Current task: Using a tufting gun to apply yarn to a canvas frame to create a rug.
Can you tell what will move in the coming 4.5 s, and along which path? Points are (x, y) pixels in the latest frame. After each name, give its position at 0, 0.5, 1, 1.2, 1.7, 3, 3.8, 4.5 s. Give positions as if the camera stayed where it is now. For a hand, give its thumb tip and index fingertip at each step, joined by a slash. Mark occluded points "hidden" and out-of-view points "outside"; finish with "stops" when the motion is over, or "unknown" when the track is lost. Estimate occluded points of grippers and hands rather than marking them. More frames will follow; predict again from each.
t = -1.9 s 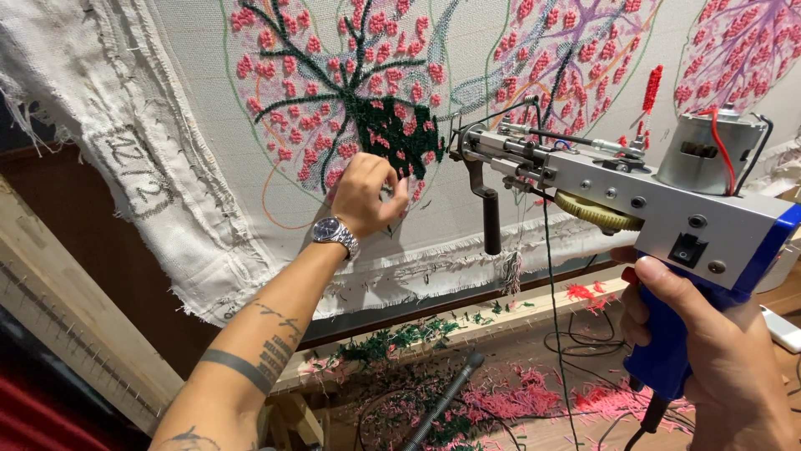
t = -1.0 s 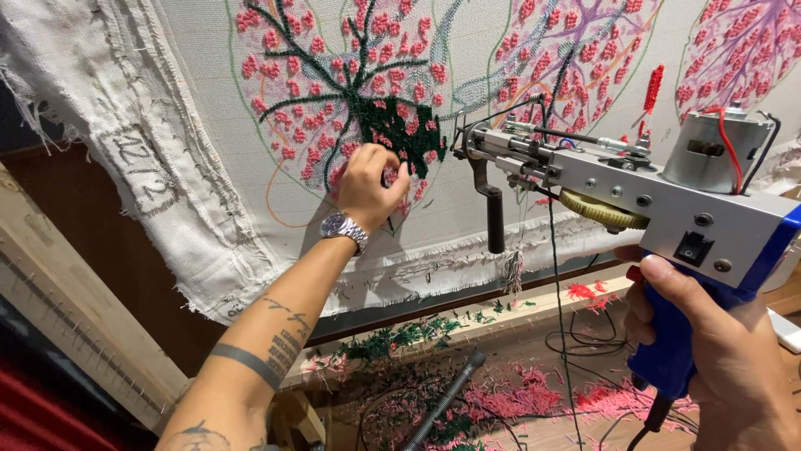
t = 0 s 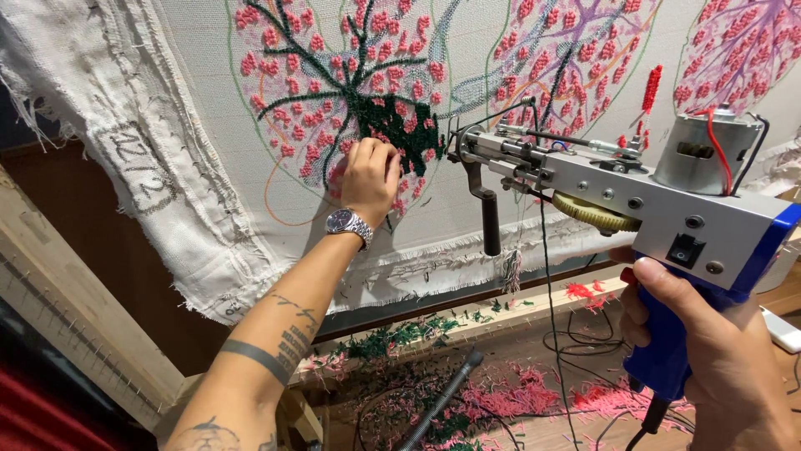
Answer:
blue and silver tufting gun: (648, 210) (648, 211) (652, 211) (652, 212) (655, 210) (586, 245) (599, 251) (569, 248)
left hand: (397, 156)/(393, 153) (403, 171)/(395, 147) (443, 229)/(429, 212) (423, 206)/(436, 167) (426, 135)/(407, 79) (471, 269)/(458, 289) (470, 268)/(486, 272) (466, 264)/(473, 269)
right hand: (645, 263)/(643, 267) (644, 265)/(638, 261) (646, 262)/(639, 254) (649, 265)/(643, 258) (655, 266)/(650, 264) (634, 285)/(622, 287) (656, 280)/(627, 288) (625, 308)/(592, 300)

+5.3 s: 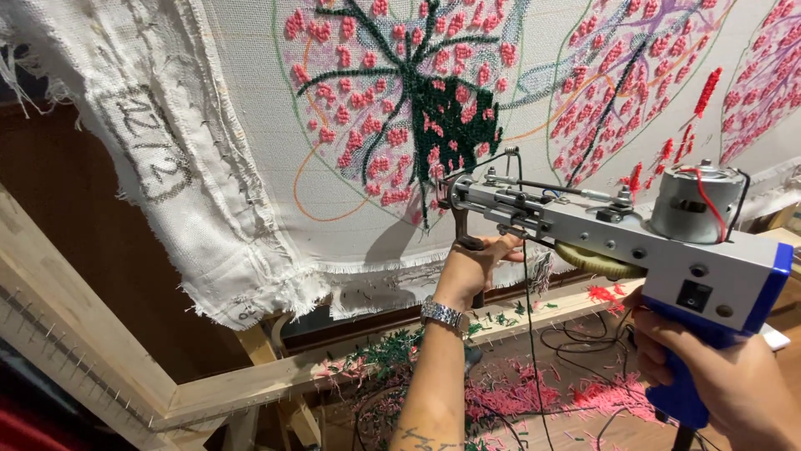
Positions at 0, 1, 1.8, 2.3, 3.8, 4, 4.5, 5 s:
blue and silver tufting gun: (630, 248) (602, 242) (615, 239) (607, 242) (565, 242) (577, 243) (598, 246) (583, 243)
left hand: (514, 237)/(520, 245) (500, 233)/(506, 243) (506, 233)/(513, 243) (502, 235)/(510, 243) (485, 225)/(487, 242) (492, 229)/(490, 248) (503, 233)/(505, 247) (493, 231)/(495, 246)
right hand: (648, 322)/(643, 314) (617, 317)/(612, 309) (631, 316)/(629, 308) (618, 315)/(620, 305) (573, 314)/(567, 302) (591, 316)/(587, 305) (613, 321)/(611, 307) (602, 319)/(596, 306)

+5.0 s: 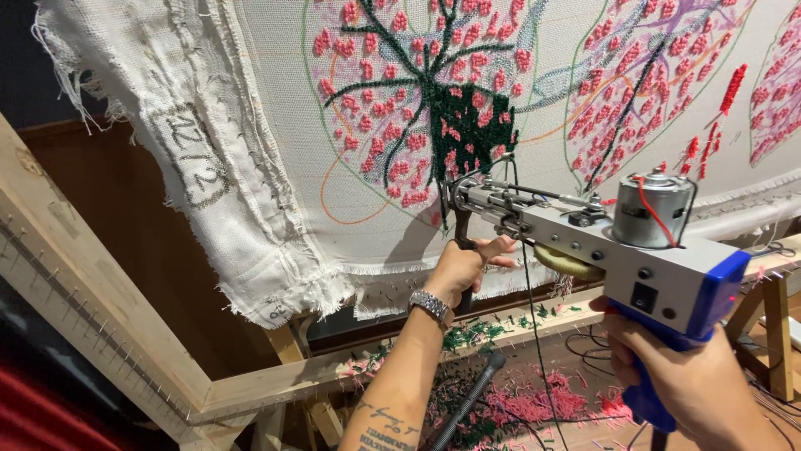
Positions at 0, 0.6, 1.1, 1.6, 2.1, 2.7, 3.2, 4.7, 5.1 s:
blue and silver tufting gun: (598, 248) (556, 246) (557, 244) (559, 243) (563, 236) (617, 231) (656, 228) (575, 245) (570, 243)
left hand: (508, 236)/(512, 250) (487, 226)/(485, 238) (485, 225)/(486, 235) (483, 230)/(489, 232) (485, 220)/(488, 223) (519, 227)/(530, 228) (547, 237)/(563, 231) (503, 233)/(509, 238) (502, 226)/(508, 230)
right hand: (616, 325)/(611, 312) (555, 304)/(553, 308) (558, 303)/(559, 301) (557, 305)/(556, 304) (561, 304)/(556, 297) (631, 308)/(626, 292) (682, 308)/(675, 302) (581, 309)/(574, 302) (575, 301)/(574, 299)

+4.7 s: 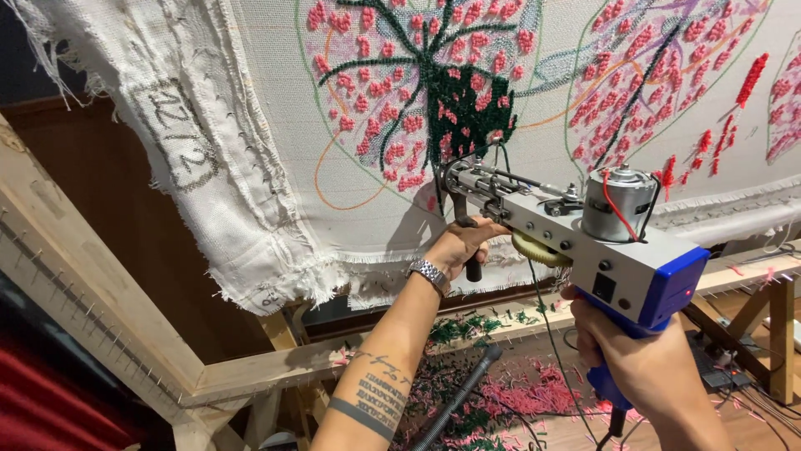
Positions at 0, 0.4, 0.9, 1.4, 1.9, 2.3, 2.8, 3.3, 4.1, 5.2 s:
blue and silver tufting gun: (573, 241) (569, 238) (575, 233) (587, 225) (675, 222) (661, 217) (632, 223) (586, 228) (569, 230) (632, 225)
left hand: (500, 225)/(506, 231) (499, 218)/(505, 223) (495, 207)/(500, 218) (502, 204)/(505, 215) (541, 224)/(556, 228) (541, 238)/(548, 244) (535, 241)/(538, 246) (516, 221)/(520, 225) (495, 207)/(501, 215) (540, 243)/(542, 246)
right hand: (578, 308)/(570, 300) (571, 300)/(570, 297) (576, 302)/(569, 293) (591, 294)/(588, 286) (690, 304)/(666, 287) (682, 297)/(673, 297) (651, 299)/(657, 293) (596, 300)/(603, 305) (568, 299)/(567, 293) (653, 302)/(647, 283)

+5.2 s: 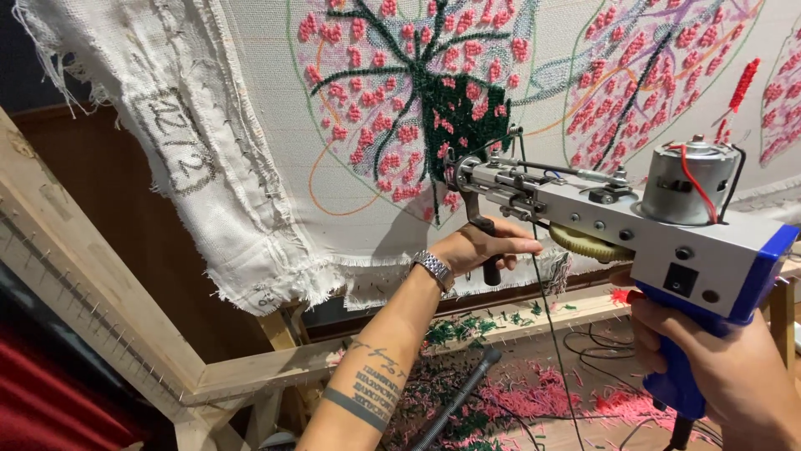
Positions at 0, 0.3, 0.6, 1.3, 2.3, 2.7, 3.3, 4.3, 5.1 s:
blue and silver tufting gun: (623, 228) (615, 225) (604, 229) (632, 229) (568, 237) (570, 240) (645, 228) (658, 227) (619, 228)
left hand: (534, 246)/(537, 249) (530, 243)/(535, 244) (527, 235)/(535, 229) (536, 236)/(545, 236) (505, 219)/(505, 226) (504, 215)/(510, 222) (534, 230)/(554, 221) (545, 257)/(551, 261) (537, 240)/(545, 241)
right hand: (642, 305)/(638, 287) (628, 303)/(624, 288) (613, 299)/(615, 282) (644, 304)/(636, 282) (569, 301)/(568, 294) (570, 310)/(567, 303) (654, 308)/(641, 286) (680, 315)/(664, 299) (629, 311)/(623, 289)

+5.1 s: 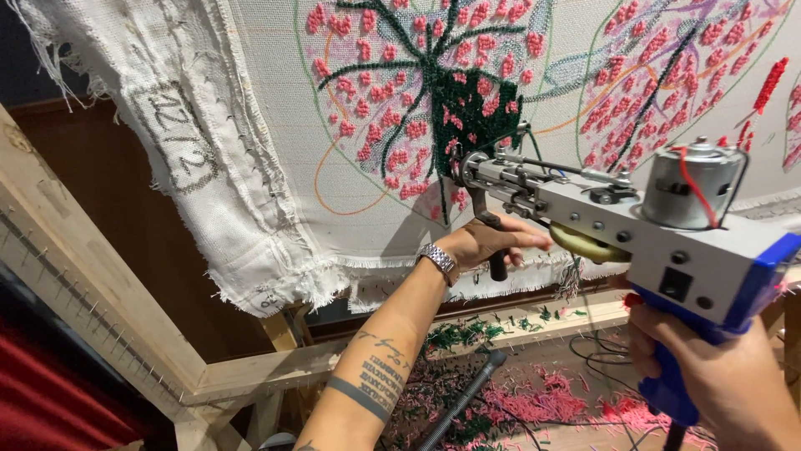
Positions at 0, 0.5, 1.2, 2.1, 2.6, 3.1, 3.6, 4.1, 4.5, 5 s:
blue and silver tufting gun: (623, 231) (584, 235) (592, 231) (665, 230) (633, 228) (586, 235) (586, 235) (642, 230) (700, 223) (669, 231)
left hand: (539, 241)/(547, 242) (520, 220)/(515, 225) (523, 213)/(522, 222) (558, 250)/(564, 252) (548, 241)/(553, 247) (521, 220)/(512, 226) (518, 218)/(515, 225) (539, 229)/(552, 228) (567, 233)/(581, 239) (560, 249)/(571, 255)
right hand: (632, 315)/(626, 293) (588, 306)/(588, 293) (605, 311)/(603, 299) (680, 321)/(663, 294) (648, 313)/(654, 294) (593, 308)/(589, 296) (584, 317)/(584, 306) (656, 317)/(656, 305) (719, 321)/(690, 303) (691, 322)/(669, 299)

